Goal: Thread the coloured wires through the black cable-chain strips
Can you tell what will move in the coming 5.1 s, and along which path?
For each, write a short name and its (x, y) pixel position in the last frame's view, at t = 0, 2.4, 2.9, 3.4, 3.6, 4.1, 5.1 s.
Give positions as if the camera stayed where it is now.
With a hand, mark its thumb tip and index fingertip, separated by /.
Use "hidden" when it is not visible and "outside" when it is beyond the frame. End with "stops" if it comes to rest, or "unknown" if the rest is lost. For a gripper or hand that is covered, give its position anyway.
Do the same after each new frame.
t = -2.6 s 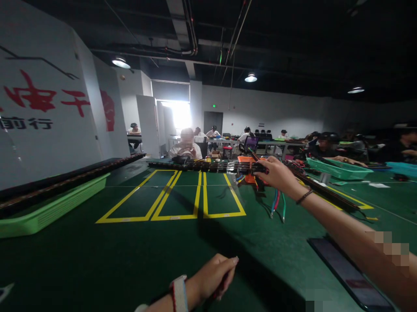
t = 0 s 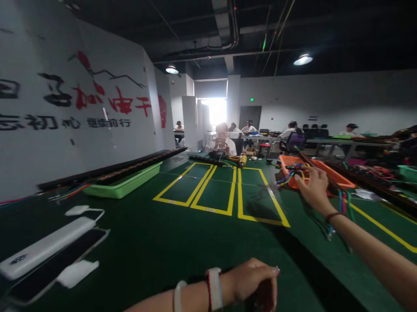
black cable-chain strip with coloured wires: (127, 170) (130, 163) (123, 158) (166, 157) (176, 172) (221, 210) (210, 202)
left hand: (275, 268)/(273, 303) (67, 182)/(59, 180) (106, 157)/(98, 156) (167, 162)/(161, 162) (191, 192)/(187, 193) (265, 268)/(232, 264) (187, 191)/(199, 189)

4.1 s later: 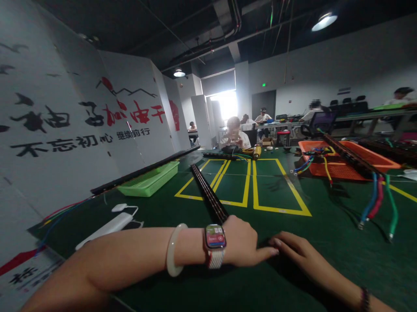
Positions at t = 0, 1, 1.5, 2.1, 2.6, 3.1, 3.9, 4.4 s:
black cable-chain strip with coloured wires: (210, 196) (216, 194) (240, 194) (232, 218) (212, 220) (206, 220) (200, 216) (197, 216)
left hand: (277, 253)/(247, 249) (203, 187)/(214, 184) (215, 190)/(225, 182) (208, 219)/(220, 208) (189, 222)/(200, 212) (192, 224)/(202, 206) (314, 249)/(343, 280) (295, 276)/(289, 265)
right hand: (275, 241)/(270, 249) (242, 235)/(241, 235) (321, 235)/(307, 237) (353, 260)/(353, 271) (308, 243)/(312, 251) (299, 244)/(295, 247) (304, 251)/(297, 250) (298, 255)/(295, 250)

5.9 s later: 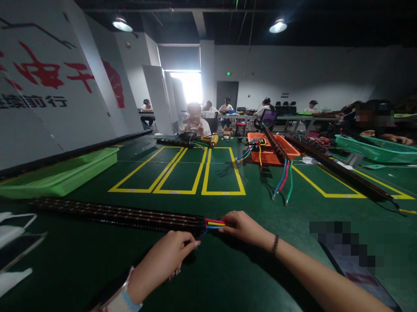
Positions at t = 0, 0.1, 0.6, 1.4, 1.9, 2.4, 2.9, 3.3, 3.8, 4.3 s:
black cable-chain strip with coloured wires: (124, 216) (123, 215) (121, 217) (119, 217) (118, 216) (114, 216) (115, 217) (115, 217) (150, 205) (180, 203)
left hand: (201, 242)/(197, 252) (201, 243)/(199, 245) (249, 249)/(257, 269) (222, 220)/(231, 223) (223, 222)/(225, 224) (223, 220)/(232, 225) (222, 220)/(235, 225) (221, 220)/(236, 232) (226, 215)/(234, 220) (225, 220)/(229, 217)
right hand: (220, 231)/(220, 228) (220, 230)/(219, 227) (220, 231)/(221, 227) (220, 228)/(224, 228) (223, 230)/(224, 229) (228, 238)/(226, 225) (227, 224)/(230, 227) (224, 215)/(228, 218) (224, 209)/(228, 214) (226, 206)/(229, 211)

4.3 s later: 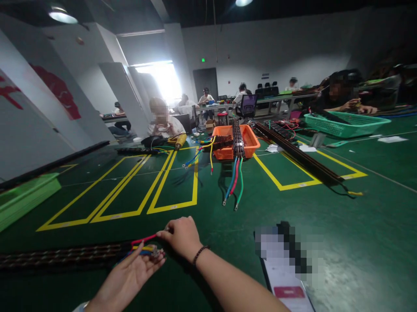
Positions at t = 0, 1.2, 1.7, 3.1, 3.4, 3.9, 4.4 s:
black cable-chain strip with coloured wires: (65, 258) (1, 269) (12, 264) outside outside outside outside
left hand: (151, 252)/(155, 248) (140, 246)/(152, 252) (143, 244)/(155, 254) (139, 255)/(152, 262) (140, 269)/(150, 288) (137, 266)/(148, 288) (135, 254)/(147, 259)
right hand: (156, 234)/(167, 235) (148, 254)/(168, 256) (152, 249)/(166, 258) (148, 262)/(163, 264) (159, 257)/(169, 253) (150, 257)/(152, 243) (144, 258)/(150, 258)

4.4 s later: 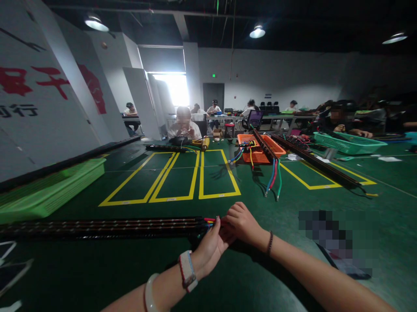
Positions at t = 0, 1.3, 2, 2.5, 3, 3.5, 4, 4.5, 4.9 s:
black cable-chain strip with coloured wires: (108, 229) (108, 226) (112, 222) (115, 221) (107, 226) (110, 226) stops
left hand: (221, 217)/(230, 222) (220, 218)/(234, 229) (221, 217)/(229, 224) (220, 219)/(229, 227) (221, 221)/(228, 230) (223, 219)/(226, 237) (233, 228)/(240, 249) (234, 228)/(241, 246) (225, 219)/(240, 238)
right hand: (223, 223)/(225, 225) (224, 206)/(227, 212) (227, 226)/(237, 230) (225, 215)/(235, 222) (229, 216)/(241, 223) (229, 231)/(237, 231) (230, 227)/(227, 210) (220, 228)/(220, 219) (222, 222)/(225, 223)

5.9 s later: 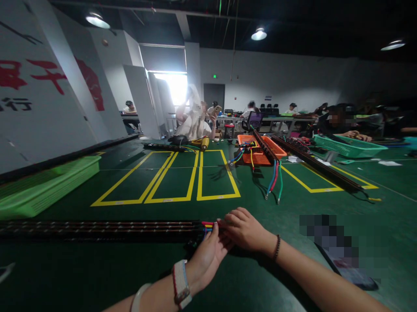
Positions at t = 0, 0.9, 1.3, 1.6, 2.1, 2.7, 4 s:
left hand: (221, 225)/(227, 224) (219, 221)/(234, 231) (219, 222)/(231, 229) (219, 224)/(231, 232) (220, 227)/(229, 235) (223, 227)/(234, 240) (228, 230)/(240, 235)
right hand: (227, 234)/(219, 224) (223, 210)/(226, 215) (229, 232)/(239, 232) (227, 221)/(236, 227) (228, 225)/(236, 220) (229, 229)/(231, 220) (222, 226)/(226, 226)

